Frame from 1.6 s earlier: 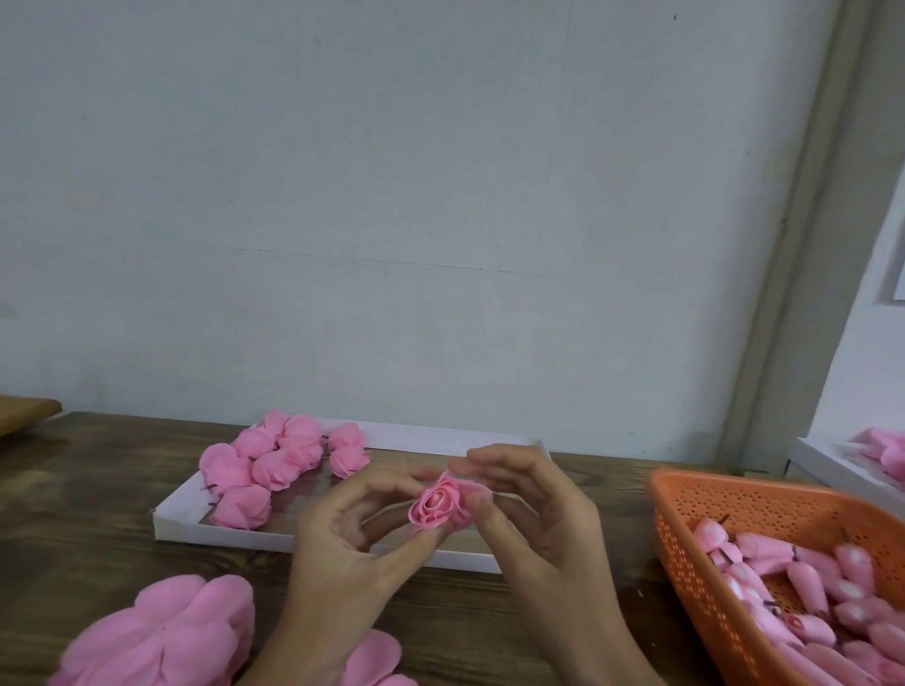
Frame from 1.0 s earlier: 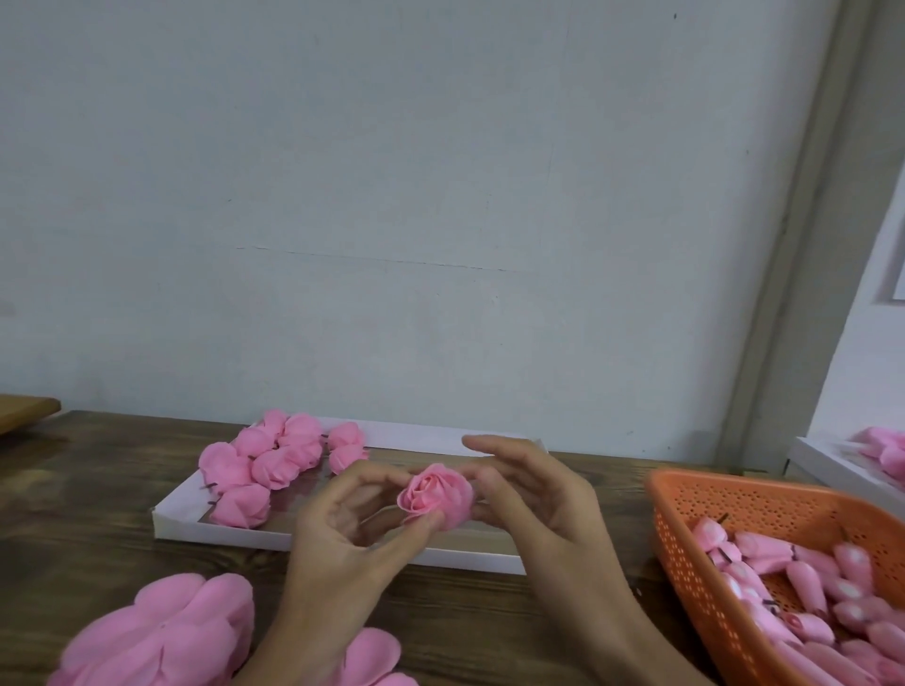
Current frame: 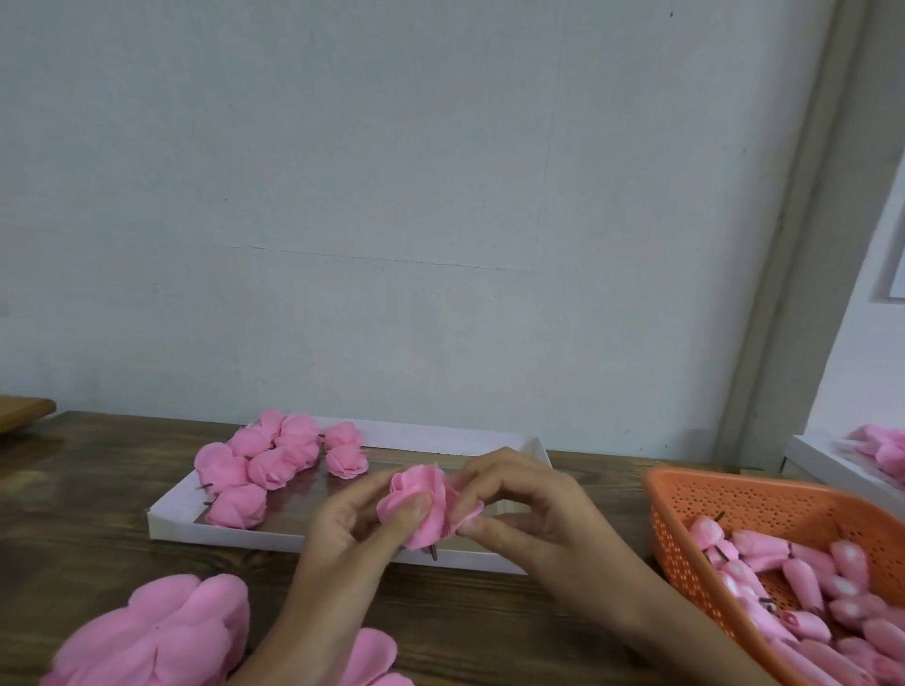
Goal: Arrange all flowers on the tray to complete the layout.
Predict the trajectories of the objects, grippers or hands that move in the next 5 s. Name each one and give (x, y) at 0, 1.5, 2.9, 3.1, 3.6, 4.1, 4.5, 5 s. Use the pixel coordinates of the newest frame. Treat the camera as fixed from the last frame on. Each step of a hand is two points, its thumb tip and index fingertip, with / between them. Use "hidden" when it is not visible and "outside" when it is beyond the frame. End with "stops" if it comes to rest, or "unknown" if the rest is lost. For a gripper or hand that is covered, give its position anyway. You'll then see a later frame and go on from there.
pink foam rose: (423, 505) (425, 565) (394, 532) (395, 535) (397, 541) (400, 548) (400, 562) (403, 544)
left hand: (429, 496)/(433, 465) (485, 605)/(471, 574) (462, 536)/(460, 538) (468, 538)/(439, 566) (469, 533)/(439, 584) (473, 540)/(445, 589) (421, 560)/(419, 546) (469, 537)/(459, 547)
right hand: (458, 523)/(453, 520) (428, 570)/(424, 546) (390, 585)/(381, 524) (394, 562)/(376, 554) (391, 569)/(392, 583) (393, 600)/(398, 554) (401, 558)/(389, 543) (399, 599)/(392, 528)

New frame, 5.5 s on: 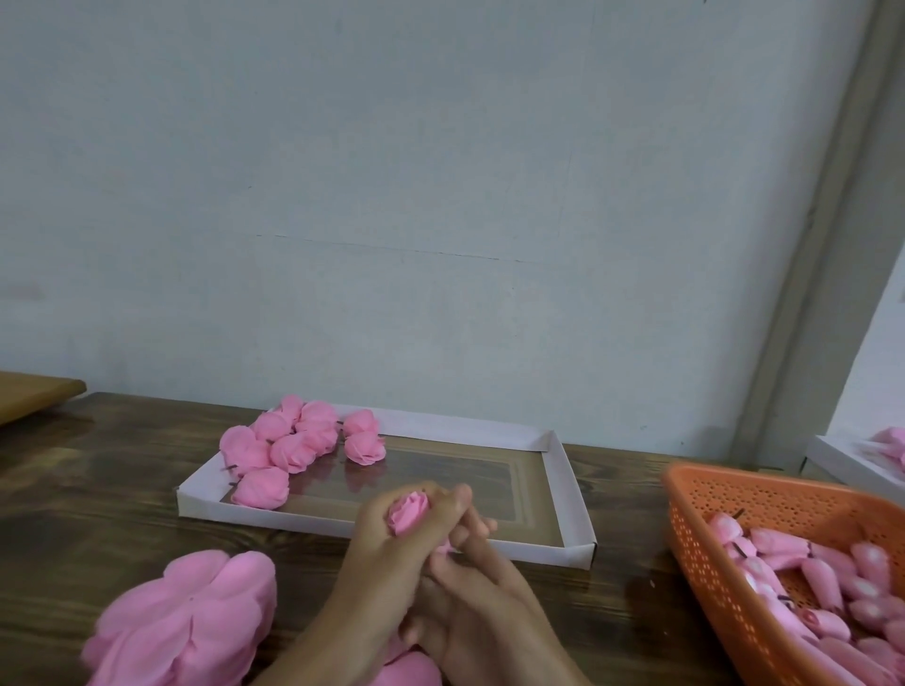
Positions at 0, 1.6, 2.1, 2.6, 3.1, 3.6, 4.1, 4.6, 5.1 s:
pink foam rose: (410, 513) (351, 460) (335, 462) stops
pink five-petal foam cutout: (396, 670) (396, 670) hidden hidden hidden (444, 524) (457, 534) (459, 563) (457, 560)
pink foam bud with stem: hidden hidden hidden hidden hidden (805, 479) (566, 431) (482, 523) (486, 523)
left hand: (474, 491)/(463, 533) (382, 525)/(359, 524) unknown
right hand: (410, 584)/(397, 541) (753, 411)/(760, 415) unknown

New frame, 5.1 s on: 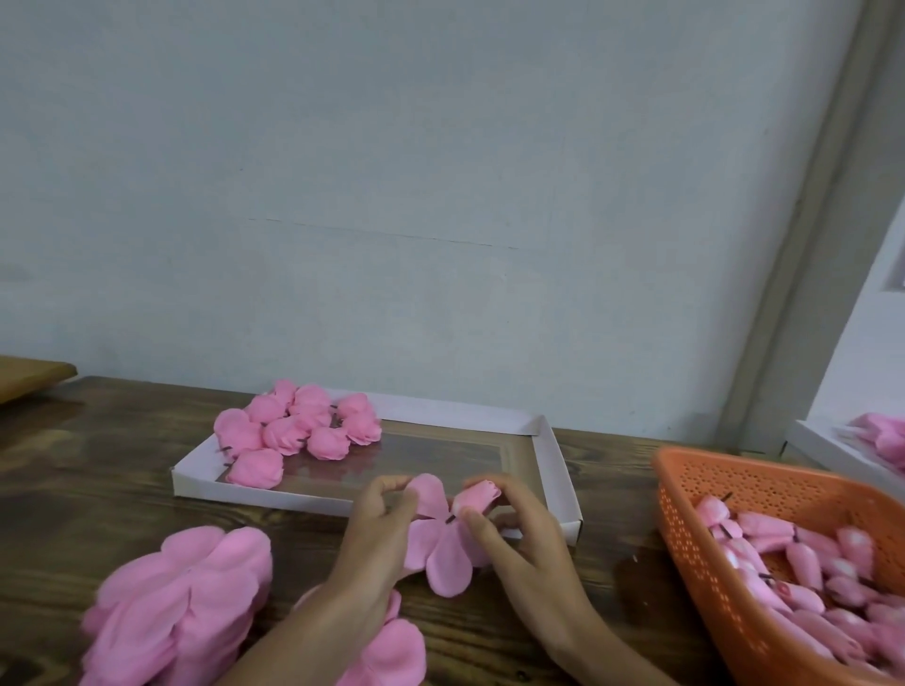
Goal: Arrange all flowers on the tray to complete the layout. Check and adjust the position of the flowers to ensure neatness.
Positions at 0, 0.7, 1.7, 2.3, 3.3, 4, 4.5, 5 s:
pink five-petal foam cutout: (445, 528) (450, 533) (455, 537) (448, 539) (481, 518) (455, 536) (473, 535) (458, 527)
pink foam bud with stem: (475, 499) (463, 512) (467, 500) (464, 508) (501, 487) (478, 519) (492, 506) (467, 489)
left hand: (410, 487)/(415, 480) (459, 489)/(461, 498) (465, 500)/(469, 482) (433, 496)/(435, 489) (464, 510)/(449, 482) (462, 503)/(451, 489) (481, 513)/(479, 477) (459, 481)/(466, 471)
right hand: (466, 511)/(462, 496) (451, 528)/(475, 515) (457, 518)/(466, 481) (456, 528)/(461, 493) (485, 500)/(488, 475) (460, 543)/(468, 516) (465, 522)/(484, 504) (479, 499)/(478, 494)

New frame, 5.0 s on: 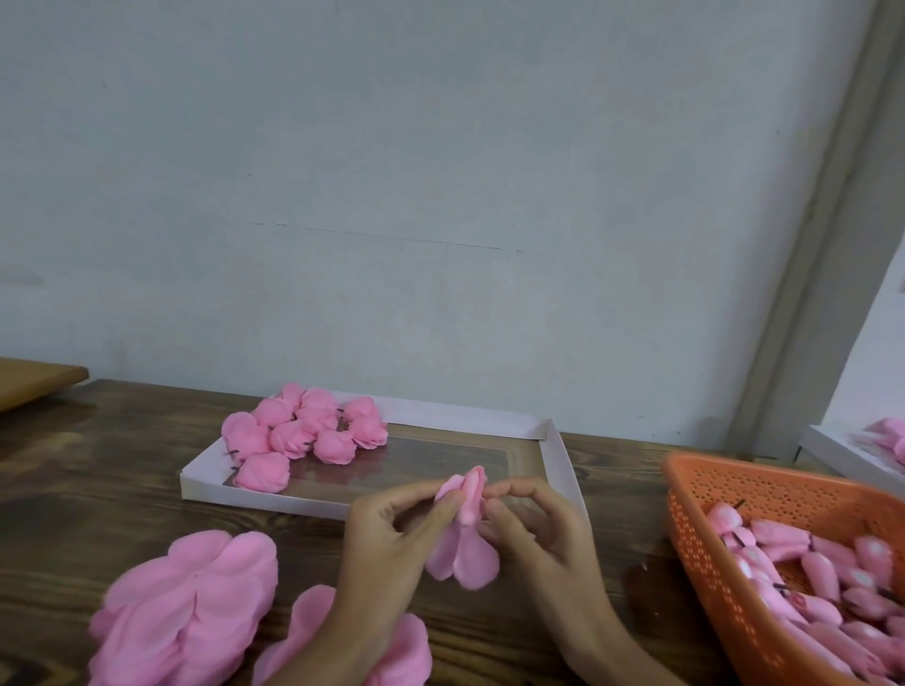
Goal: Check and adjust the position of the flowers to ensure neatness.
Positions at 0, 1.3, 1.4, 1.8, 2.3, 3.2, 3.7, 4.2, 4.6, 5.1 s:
pink five-petal foam cutout: (464, 533) (473, 526) (470, 525) (458, 535) (462, 545) (470, 521) (449, 506) (464, 497) (459, 492) (471, 493)
pink foam bud with stem: (472, 495) (498, 497) (494, 500) (479, 517) (476, 525) (471, 492) (434, 476) (452, 484) (453, 486) (464, 491)
left hand: (465, 487)/(472, 476) (466, 515)/(446, 485) (454, 513)/(440, 487) (454, 504)/(442, 489) (464, 502)/(459, 481) (472, 511)/(461, 499) (431, 482)/(418, 443) (459, 487)/(450, 474) (463, 500)/(449, 482) (476, 504)/(478, 467)
right hand: (485, 506)/(484, 500) (495, 506)/(484, 492) (495, 512)/(482, 491) (475, 534)/(467, 511) (465, 539)/(459, 520) (469, 519)/(479, 502) (453, 541)/(475, 532) (462, 521)/(481, 489) (470, 523)/(473, 509) (489, 505)/(482, 493)

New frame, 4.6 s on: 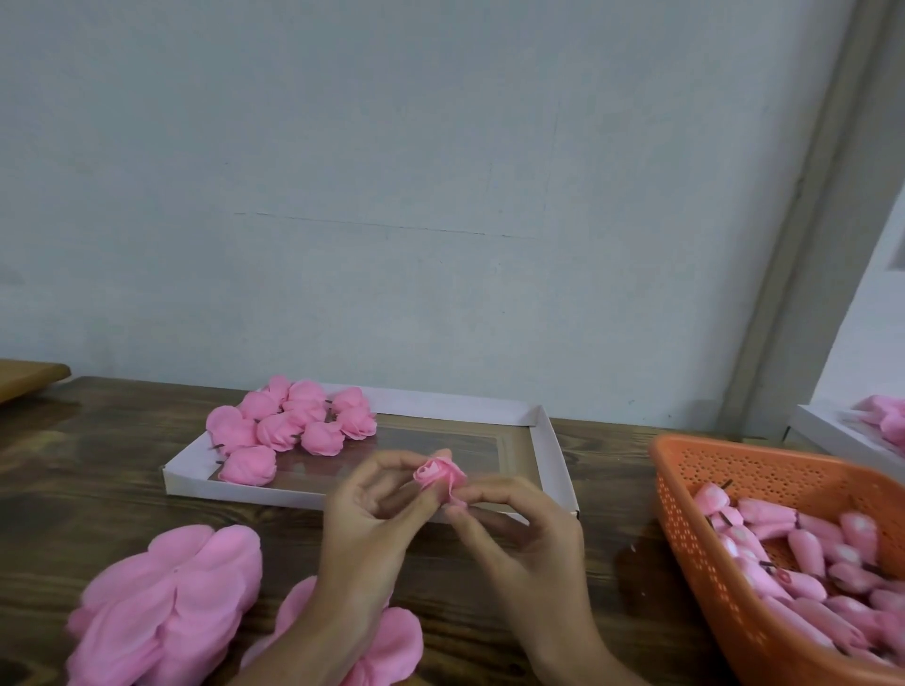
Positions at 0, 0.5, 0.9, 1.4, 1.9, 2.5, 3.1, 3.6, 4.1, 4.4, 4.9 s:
pink five-petal foam cutout: (443, 480) (455, 479) (452, 478) (438, 498) (423, 495) (436, 491) (420, 515) (407, 513) stops
pink foam bud with stem: (437, 474) (448, 478) (439, 472) (427, 492) (413, 488) (421, 489) (420, 510) (407, 506) stops
left hand: (447, 487)/(433, 469) (460, 491)/(461, 454) (453, 477)/(465, 451) (472, 488)/(465, 494) (473, 502)/(452, 491) (472, 487)/(493, 463) (481, 501)/(460, 531) (470, 486)/(464, 542) (472, 490)/(451, 545) (461, 481)/(447, 533) (446, 491)/(424, 528)
right hand: (455, 510)/(457, 496) (474, 491)/(466, 480) (464, 500)/(455, 477) (443, 518)/(439, 499) (424, 549)/(445, 497) (440, 511)/(426, 479) (420, 527)/(395, 512) (408, 510)/(383, 527) (409, 523)/(393, 534) (407, 551)/(389, 531) (454, 534)/(443, 493)

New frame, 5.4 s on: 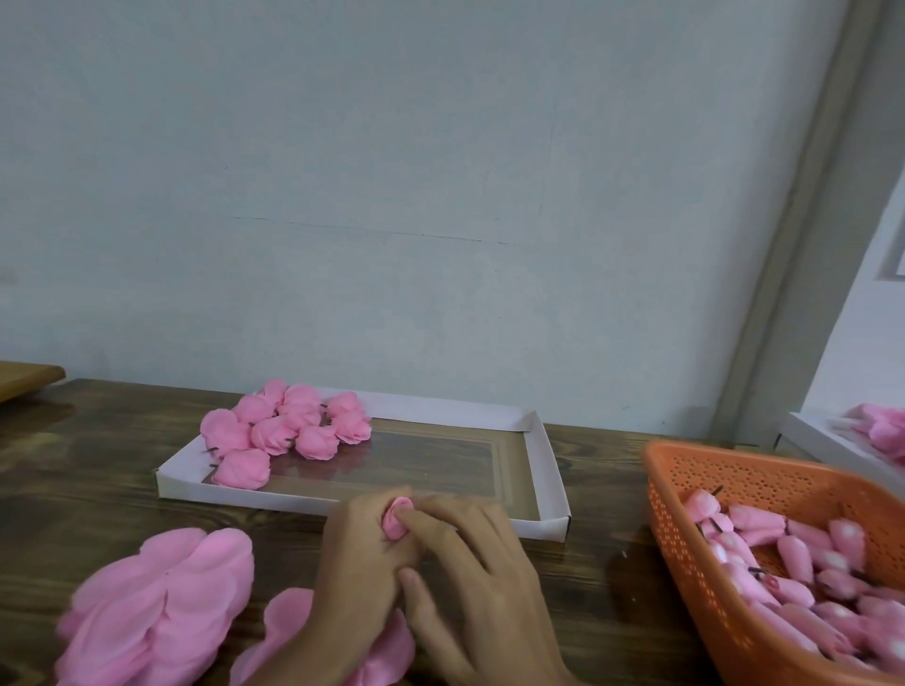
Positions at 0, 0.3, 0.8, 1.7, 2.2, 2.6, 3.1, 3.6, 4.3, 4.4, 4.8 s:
pink five-petal foam cutout: (397, 519) (389, 505) (398, 509) (392, 506) (338, 480) (348, 483) (363, 492) (362, 495) (428, 507) (427, 506) (424, 501)
pink foam bud with stem: (397, 515) (388, 501) (397, 501) (390, 503) (336, 477) (346, 480) (363, 489) (362, 492) (423, 494) (421, 493) (417, 488)
pink five-petal foam cutout: (332, 645) (332, 645) (332, 645) (332, 645) (352, 641) (372, 623) (435, 521) (451, 554) stops
left hand: (446, 575)/(458, 530) (449, 483)/(456, 493) (451, 490)/(446, 540) (450, 483)/(441, 545) (375, 442)/(376, 508) (388, 444)/(389, 506) (434, 507)/(384, 523) (430, 479)/(418, 504) (442, 516)/(476, 474) unknown
right hand: (406, 562)/(399, 510) (418, 546)/(426, 498) (402, 552)/(393, 519) (398, 542)/(377, 534) (363, 634)/(373, 606) (406, 558)/(418, 566) (478, 499)/(478, 520) (443, 520)/(449, 532) (448, 502)/(443, 531) (449, 504)/(445, 529) (449, 504)/(443, 518)

